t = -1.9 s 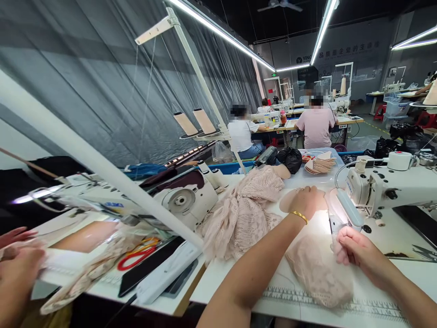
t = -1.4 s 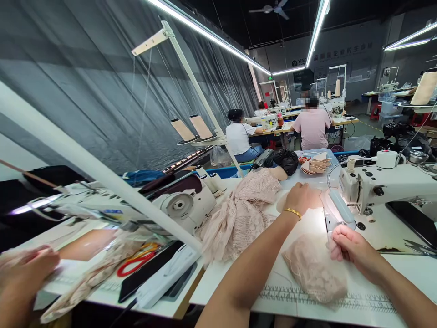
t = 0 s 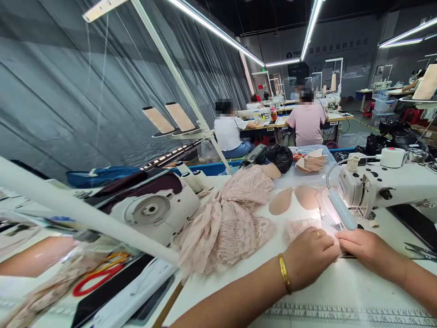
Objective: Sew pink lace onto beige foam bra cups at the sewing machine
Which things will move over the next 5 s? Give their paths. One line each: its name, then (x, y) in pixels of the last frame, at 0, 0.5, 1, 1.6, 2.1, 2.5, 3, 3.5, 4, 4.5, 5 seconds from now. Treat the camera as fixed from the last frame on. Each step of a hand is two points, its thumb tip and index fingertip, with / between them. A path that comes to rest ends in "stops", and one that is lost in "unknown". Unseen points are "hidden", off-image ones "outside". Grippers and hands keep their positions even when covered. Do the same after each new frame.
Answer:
pink lace piece: (304, 231) (297, 234) (297, 233) (305, 214) (304, 211) (299, 213) (297, 244) (325, 284) (331, 278) (336, 278) (335, 265)
beige foam bra cup: (328, 241) (330, 242) (332, 242) (333, 235) (332, 226) (327, 221) (316, 254) (331, 288) (335, 280) (339, 276) (337, 265)
left hand: (329, 258)/(326, 259) (333, 246)/(329, 249) (337, 247)/(331, 247) unknown
right hand: (347, 246)/(335, 251) (356, 244)/(340, 244) (355, 245)/(341, 248) (357, 241)/(347, 246) (356, 239)/(349, 244) (350, 238)/(346, 242) (339, 254)/(335, 247) (343, 292)/(344, 259) (347, 277)/(347, 250) (345, 279)/(350, 248) (350, 288)/(353, 249)

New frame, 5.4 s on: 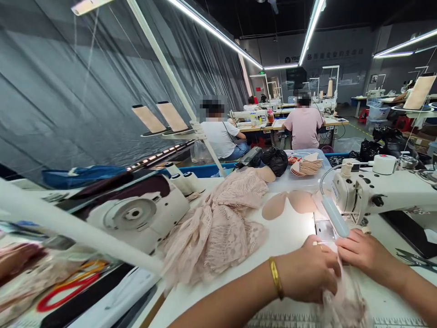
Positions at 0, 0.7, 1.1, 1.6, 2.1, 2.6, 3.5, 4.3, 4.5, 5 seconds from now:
pink lace piece: (343, 296) (359, 283) (360, 283) (350, 277) (346, 270) (342, 255) (333, 237) stops
beige foam bra cup: (339, 269) (348, 260) (349, 261) (343, 254) (339, 246) (334, 237) stops
left hand: (328, 301)/(328, 306) (346, 283)/(341, 284) (347, 284)/(345, 288) (334, 266)/(334, 268) (322, 254)/(326, 260) (320, 243)/(328, 246) (334, 256)/(326, 240) (320, 249)/(333, 252) (319, 243)/(327, 247) (321, 243)/(326, 246)
right hand: (345, 252)/(339, 261) (352, 244)/(341, 247) (353, 244)/(338, 241) (352, 244)/(338, 241) (359, 247)/(352, 256) (363, 238)/(353, 243) (348, 247)/(338, 247) (352, 243)/(341, 239) (349, 242)/(337, 234) (351, 243)/(339, 234)

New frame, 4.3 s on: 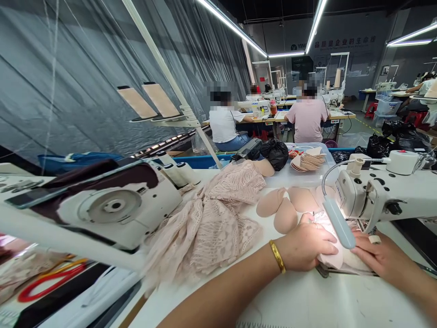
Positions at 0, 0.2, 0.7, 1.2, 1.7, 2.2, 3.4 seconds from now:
pink lace piece: (336, 246) (336, 243) (335, 243) (336, 244) (336, 244) (336, 243) (331, 235)
beige foam bra cup: (335, 241) (334, 239) (334, 239) (334, 239) (335, 239) (335, 238) (328, 226)
left hand: (319, 252)/(334, 257) (318, 246)/(327, 251) (320, 246)/(325, 249) (321, 245)/(324, 249) (323, 245)/(326, 249) (325, 247)/(330, 245) (335, 250)/(330, 246)
right hand: (355, 249)/(342, 243) (352, 247)/(338, 237) (354, 248)/(340, 237) (358, 241)/(353, 238) (359, 242)/(354, 239) (359, 244)/(355, 241) (351, 248)/(340, 244)

